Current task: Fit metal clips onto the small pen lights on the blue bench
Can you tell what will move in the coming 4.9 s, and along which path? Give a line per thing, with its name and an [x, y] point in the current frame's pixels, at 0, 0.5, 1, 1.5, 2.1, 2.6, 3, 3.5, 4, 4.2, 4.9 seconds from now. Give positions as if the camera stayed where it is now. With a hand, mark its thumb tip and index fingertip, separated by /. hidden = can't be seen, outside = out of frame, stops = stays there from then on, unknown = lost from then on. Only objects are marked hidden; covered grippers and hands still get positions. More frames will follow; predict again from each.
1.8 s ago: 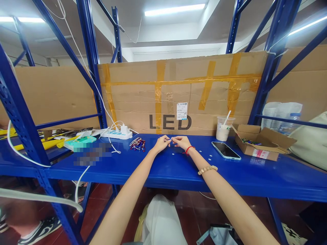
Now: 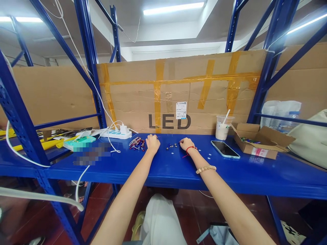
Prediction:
bunch of small red pen lights: hidden [140, 142] [162, 133] [164, 132] [163, 133] [162, 134] [170, 135] [170, 137] [169, 137] [169, 138] [168, 139]
left hand: [158, 140]/[158, 139] [152, 142]/[150, 139] [162, 134]/[162, 132] [167, 131]/[167, 132] [167, 130]/[166, 134] [165, 130]/[165, 134] [170, 133]/[168, 135] [169, 132]/[168, 138] [168, 135]/[167, 139] [169, 135]/[168, 140] [170, 135]/[169, 141]
right hand: [181, 144]/[178, 144] [178, 144]/[176, 141] [171, 139]/[170, 138] [165, 142]/[165, 141] [171, 132]/[169, 132] [168, 137]/[166, 135] [171, 135]/[169, 133] [169, 138]/[168, 135] [170, 139]/[167, 136] [169, 141]/[166, 136] [169, 140]/[169, 144]

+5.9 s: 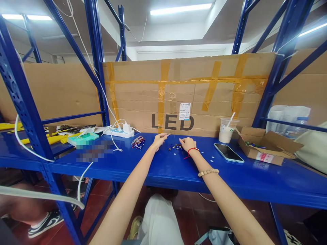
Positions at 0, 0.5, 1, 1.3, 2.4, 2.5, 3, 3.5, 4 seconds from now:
bunch of small red pen lights: [166, 135] [170, 138] [171, 139] [171, 142] [166, 145] stops
bunch of small blue pen lights: hidden hidden hidden hidden hidden hidden [142, 142] [151, 142] [160, 138]
left hand: [169, 135]/[169, 135] [175, 137]/[174, 138] [176, 139]/[175, 141] [176, 140]/[175, 143] [169, 143]/[167, 141] [170, 143]/[167, 142] [157, 143]/[150, 140] [158, 142]/[160, 137] [161, 140]/[162, 138]
right hand: [179, 139]/[179, 144] [174, 134]/[173, 135] [174, 135]/[174, 137] [179, 132]/[178, 134] [179, 143]/[178, 143] [180, 142]/[178, 141] stops

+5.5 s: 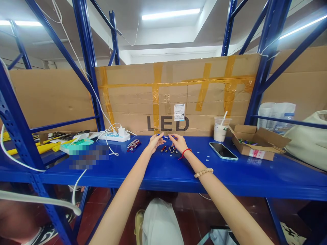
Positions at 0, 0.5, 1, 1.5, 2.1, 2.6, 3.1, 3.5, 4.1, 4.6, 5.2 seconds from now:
bunch of small blue pen lights: [163, 137] [164, 138] [165, 138] [165, 143] [166, 142] [169, 138] [162, 139] [165, 139] [165, 140] [162, 141] [161, 146]
left hand: [165, 132]/[162, 136] [166, 134]/[166, 138] [167, 134]/[166, 140] [166, 141]/[165, 144] [166, 140]/[166, 144] [167, 139]/[168, 142] [164, 137]/[166, 136] [167, 138]/[169, 139] [166, 136]/[165, 146] [164, 139]/[165, 140] [163, 142]/[161, 148]
right hand: [169, 135]/[168, 136] [170, 134]/[168, 133] [167, 137]/[166, 136] [166, 145]/[168, 149] [167, 144]/[168, 148] [171, 137]/[170, 140] [175, 142]/[174, 144] [171, 135]/[170, 138] [174, 134]/[172, 137] [174, 138]/[174, 141] [177, 145]/[176, 145]

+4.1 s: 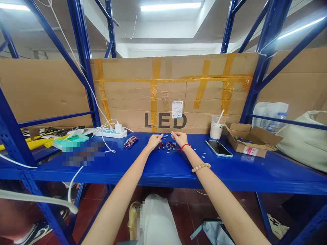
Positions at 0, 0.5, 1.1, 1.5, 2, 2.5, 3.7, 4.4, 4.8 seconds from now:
bunch of small blue pen lights: [162, 137] [159, 138] [159, 143] [161, 145] [162, 146] [162, 146] [162, 146] hidden hidden
bunch of small purple and red pen lights: hidden hidden hidden hidden [132, 143] [136, 144] [153, 142] [157, 137] [160, 135]
left hand: [163, 133]/[162, 143] [162, 136]/[163, 137] [161, 139]/[159, 145] [161, 144]/[161, 143] [148, 141]/[140, 139] [147, 144]/[144, 139] [158, 138]/[156, 142] [157, 126]/[157, 133] [156, 127]/[154, 132]
right hand: [171, 131]/[170, 134] [172, 135]/[171, 138] [175, 142]/[174, 142] [174, 142]/[173, 141] [174, 142]/[172, 141] [174, 142]/[172, 141] [171, 139]/[170, 140] [160, 142]/[161, 141] [164, 132]/[165, 133]

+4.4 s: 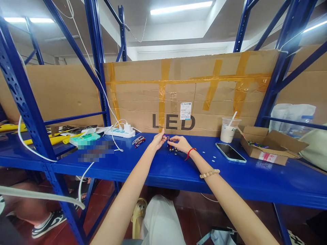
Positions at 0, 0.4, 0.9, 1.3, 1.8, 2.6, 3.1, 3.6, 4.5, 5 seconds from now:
bunch of small purple and red pen lights: [165, 137] [168, 136] [170, 135] [172, 137] [168, 136] [171, 139] [171, 141] [170, 142] [171, 142] [170, 139]
left hand: [165, 127]/[165, 134] [164, 127]/[162, 133] [167, 127]/[168, 134] [173, 131]/[169, 137] [169, 134]/[168, 136] [171, 135]/[171, 140] [170, 137]/[171, 141] [170, 139]/[170, 143] [171, 139]/[170, 142] [172, 137]/[172, 139]
right hand: [167, 143]/[168, 142] [172, 133]/[172, 134] [178, 128]/[174, 132] [169, 139]/[168, 134] [176, 131]/[175, 131] [171, 142]/[169, 140] [171, 142]/[170, 142] [171, 145]/[171, 146] [171, 145]/[172, 147] [172, 141]/[173, 145]

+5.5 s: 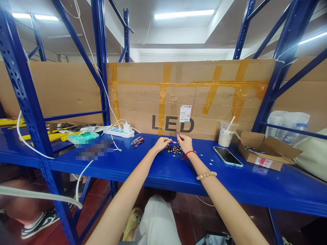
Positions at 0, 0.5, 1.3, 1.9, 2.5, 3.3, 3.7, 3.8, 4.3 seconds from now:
left hand: [172, 138]/[170, 145] [171, 135]/[171, 136] [173, 141]/[173, 140] [174, 142]/[174, 142] [177, 139]/[176, 142] [176, 145]/[176, 144] [172, 145]/[173, 144] [167, 142]/[168, 141] [160, 141]/[157, 140]
right hand: [178, 135]/[176, 139] [177, 135]/[175, 140] [177, 136]/[175, 137] [175, 137]/[174, 138] [175, 137]/[174, 137] [181, 133]/[180, 135] [179, 137]/[178, 139] [180, 140]/[179, 142] [184, 145]/[181, 143]

